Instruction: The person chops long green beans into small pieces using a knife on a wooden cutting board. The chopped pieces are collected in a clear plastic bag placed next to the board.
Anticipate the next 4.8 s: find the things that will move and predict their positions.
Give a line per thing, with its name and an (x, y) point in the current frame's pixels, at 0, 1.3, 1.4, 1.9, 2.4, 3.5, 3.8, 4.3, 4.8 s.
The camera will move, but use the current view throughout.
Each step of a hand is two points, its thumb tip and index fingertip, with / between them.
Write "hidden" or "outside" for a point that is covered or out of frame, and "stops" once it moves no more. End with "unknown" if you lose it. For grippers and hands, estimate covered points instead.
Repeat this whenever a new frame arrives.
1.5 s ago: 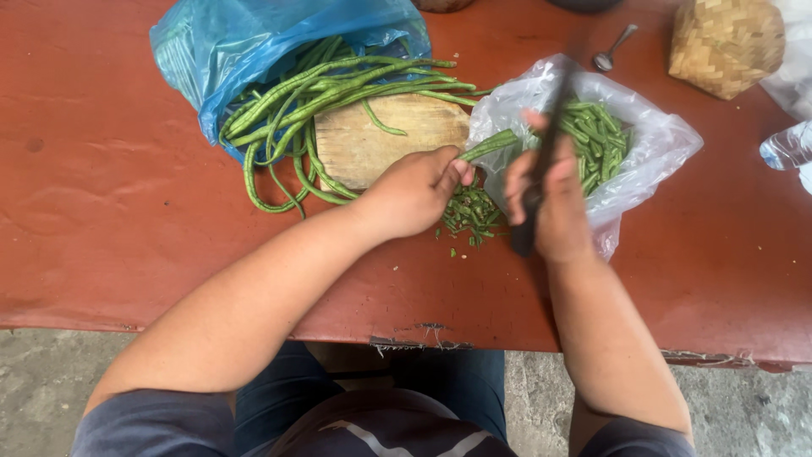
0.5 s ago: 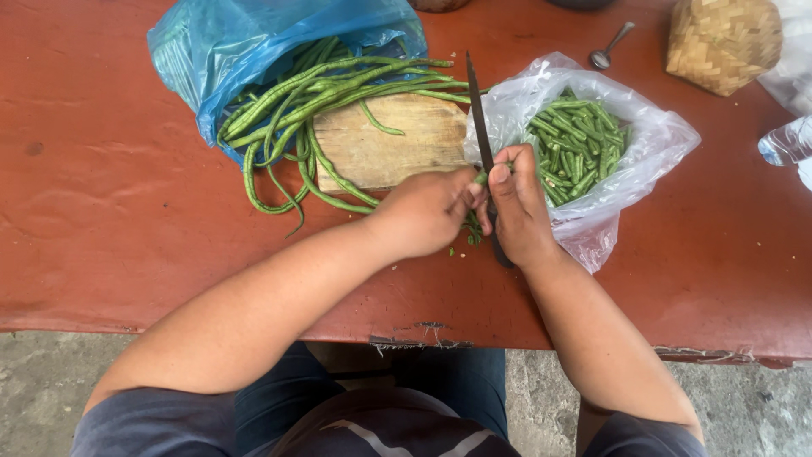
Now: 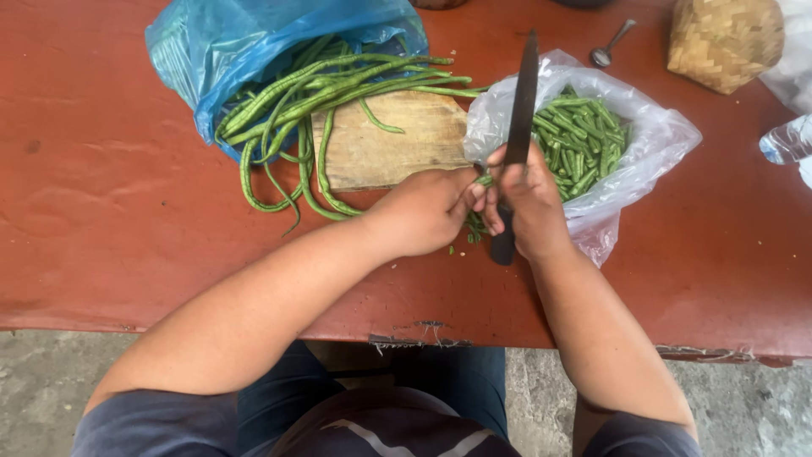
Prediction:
long knife with black handle: (518, 147) (483, 158) (484, 159) (571, 125) (531, 139) (491, 156) (493, 151) (521, 142) (537, 146)
bunch of long green beans: (477, 183) (465, 164) (466, 166) (484, 189) (467, 182) (466, 163) (477, 176) (477, 181) (464, 162)
left hand: (477, 191)/(472, 198) (462, 174)/(464, 190) (464, 177)/(463, 191) (478, 201)/(482, 203) (461, 188)/(464, 141) (462, 173)/(463, 173) (470, 187)/(469, 184) (477, 188)/(478, 185) (457, 173)/(458, 176)
right hand: (516, 168)/(498, 162) (498, 181)/(483, 141) (500, 178)/(485, 148) (578, 121)/(578, 128) (508, 165)/(501, 153) (505, 168)/(489, 140) (507, 161)/(498, 157) (497, 167)/(496, 168) (560, 163)/(515, 139)

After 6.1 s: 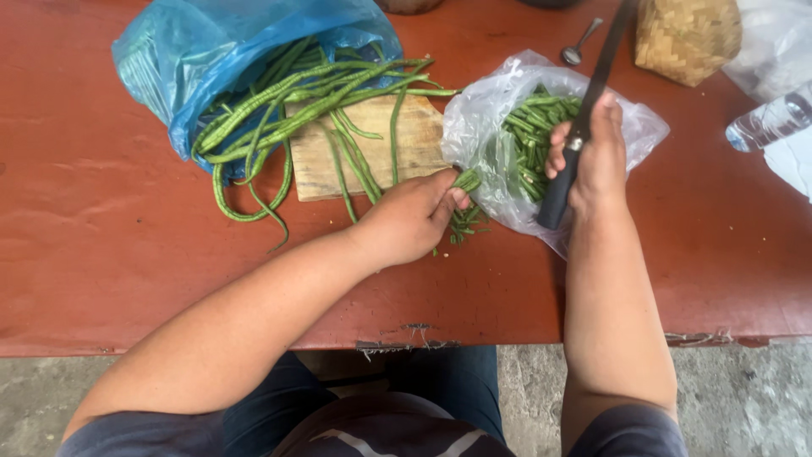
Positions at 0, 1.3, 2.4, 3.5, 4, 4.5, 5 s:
long knife with black handle: (587, 112) (472, 156) (559, 122) (475, 155) (600, 113) (523, 137) (588, 122)
bunch of long green beans: (462, 183) (451, 166) (460, 177) (459, 174) (453, 194) (464, 179) (441, 146)
left hand: (455, 195)/(457, 198) (445, 175)/(446, 180) (449, 191)/(439, 182) (456, 184)/(452, 184) (464, 223)/(477, 211) (460, 194)/(452, 188) (401, 161)/(398, 140)
right hand: (612, 91)/(593, 95) (494, 173)/(469, 142) (539, 151)/(518, 150) (492, 172)/(476, 158) (621, 102)/(604, 112) (484, 180)/(486, 155) (548, 140)/(546, 146)

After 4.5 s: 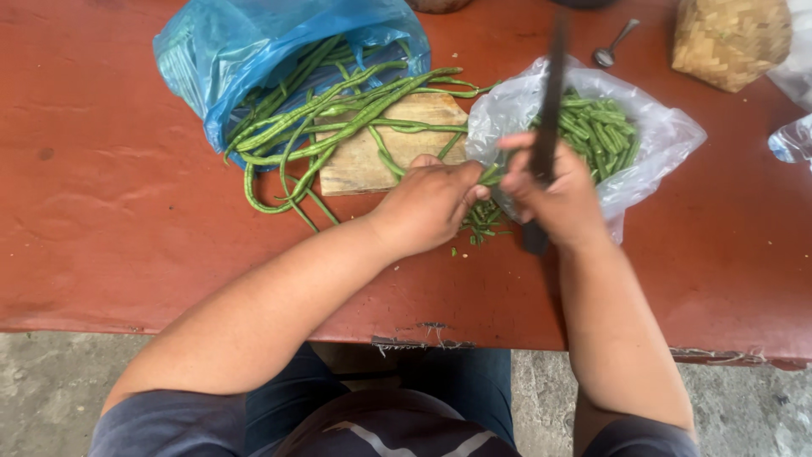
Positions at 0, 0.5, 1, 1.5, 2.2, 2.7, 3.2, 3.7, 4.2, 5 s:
long knife with black handle: (547, 137) (615, 123) (630, 122) (621, 119) (501, 152) (548, 133) (579, 122) (487, 154) (479, 152) (622, 115)
bunch of long green beans: (485, 178) (463, 144) (469, 150) (482, 153) (475, 161) (494, 173) (486, 164) (471, 157) (473, 164) (466, 173)
left hand: (480, 192)/(473, 186) (422, 158)/(420, 137) (404, 161)/(411, 108) (469, 172)/(461, 167) (469, 173)/(471, 172) (480, 188)/(477, 181) (471, 175)/(471, 177) (466, 168)/(465, 176) (470, 176)/(469, 181) (456, 188)/(461, 141)
right hand: (505, 179)/(509, 154) (573, 140)/(571, 147) (587, 139)/(587, 145) (571, 146)/(573, 127) (516, 168)/(506, 142) (557, 150)/(539, 148) (560, 144)/(545, 140) (500, 175)/(487, 135) (493, 170)/(489, 153) (629, 106)/(609, 94)

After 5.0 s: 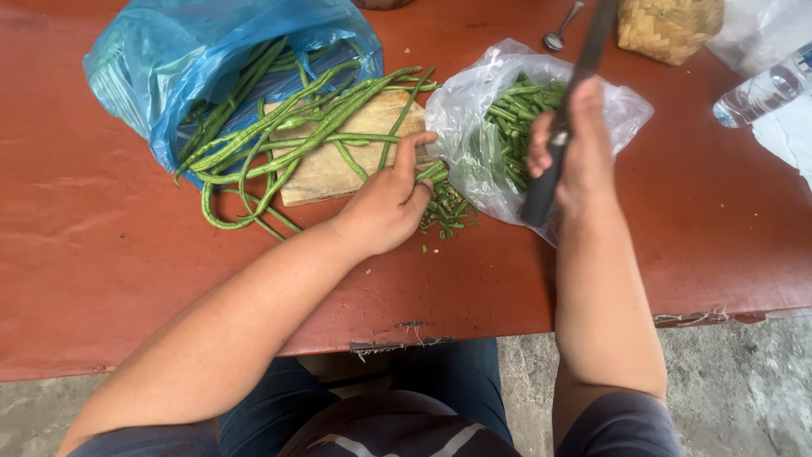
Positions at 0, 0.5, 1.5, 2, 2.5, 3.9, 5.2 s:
long knife with black handle: (574, 102) (490, 129) (429, 152) (475, 150) (564, 106) (437, 156) (527, 144)
bunch of long green beans: (429, 171) (435, 169) (424, 149) (459, 190) (430, 163) (441, 149) hidden
left hand: (420, 187)/(422, 140) (431, 183)/(434, 156) (420, 159)/(418, 170) (451, 200)/(448, 199) (428, 167)/(423, 117) (428, 152)/(427, 156) (468, 174)/(448, 150)
right hand: (578, 92)/(560, 82) (456, 161)/(455, 157) (446, 168)/(436, 122) (461, 145)/(466, 148) (548, 105)/(534, 94) (451, 164)/(443, 136) (495, 172)/(491, 140)

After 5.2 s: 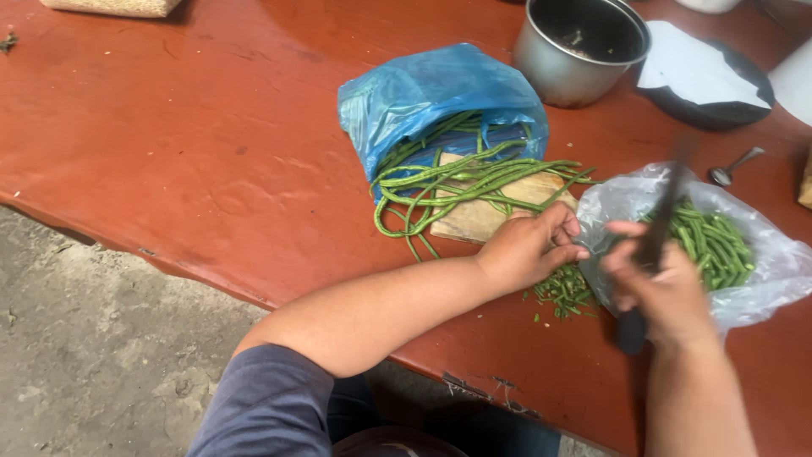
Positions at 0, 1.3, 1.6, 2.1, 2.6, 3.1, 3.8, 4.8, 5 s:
long knife with black handle: (652, 248) (689, 238) (723, 240) (598, 236) (580, 246) (624, 230) (576, 243) (667, 221) (586, 238)
single long green bean: hidden (541, 276) (530, 265) (522, 264) (512, 257) (544, 269) (525, 258) (547, 261) (534, 258)
left hand: (584, 256)/(571, 229) (571, 269)/(591, 260) (568, 246)/(581, 243) (548, 254)/(571, 241) (538, 254)/(563, 239) (563, 269)/(574, 261) (558, 254)/(555, 257) (560, 259)/(563, 262) (555, 250)/(559, 256)
right hand: (611, 263)/(614, 233) (657, 249)/(652, 242) (725, 264)/(685, 223) (611, 258)/(608, 207) (587, 255)/(587, 224) (626, 241)/(627, 236) (585, 255)/(575, 221) (663, 237)/(653, 235) (601, 255)/(579, 232)

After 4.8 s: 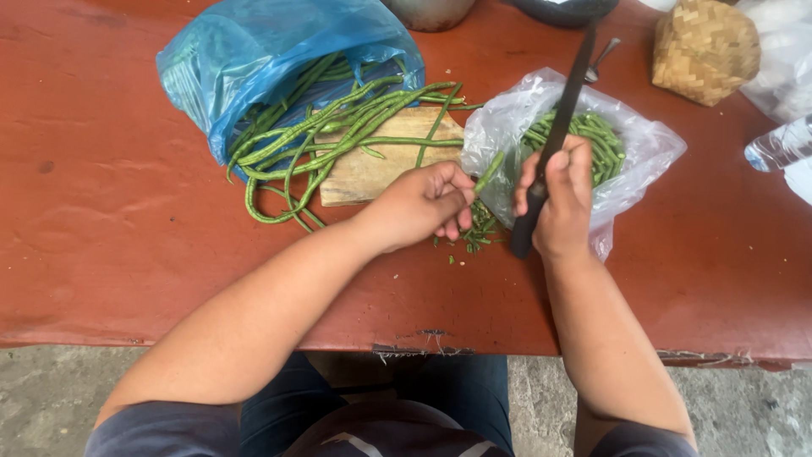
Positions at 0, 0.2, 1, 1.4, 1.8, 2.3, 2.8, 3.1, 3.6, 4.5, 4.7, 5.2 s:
long knife with black handle: (557, 135) (486, 170) (524, 153) (523, 153) (521, 160) (477, 169) (481, 181) (621, 127) (620, 127) (595, 133) stops
single long green bean: (457, 203) (442, 203) (457, 186) (493, 205) (475, 170) (483, 176) (488, 188) hidden hidden hidden hidden hidden
left hand: (468, 198)/(472, 199) (461, 189)/(467, 194) (465, 187)/(466, 183) (486, 219)/(486, 214) (462, 179)/(467, 180) (463, 181)/(458, 178) (473, 200)/(469, 196) (460, 215)/(465, 208) (431, 171)/(430, 168) (399, 156)/(389, 144) (387, 124)/(380, 113) (367, 121)/(359, 99)
right hand: (556, 152)/(548, 152) (502, 185)/(479, 165) (532, 169)/(516, 158) (536, 160)/(531, 161) (527, 175)/(514, 158) (488, 189)/(477, 164) (492, 181)/(494, 175) (632, 119)/(625, 123) (642, 118)/(609, 117) (621, 125)/(577, 132) (620, 125)/(573, 132) (616, 127)/(570, 133)

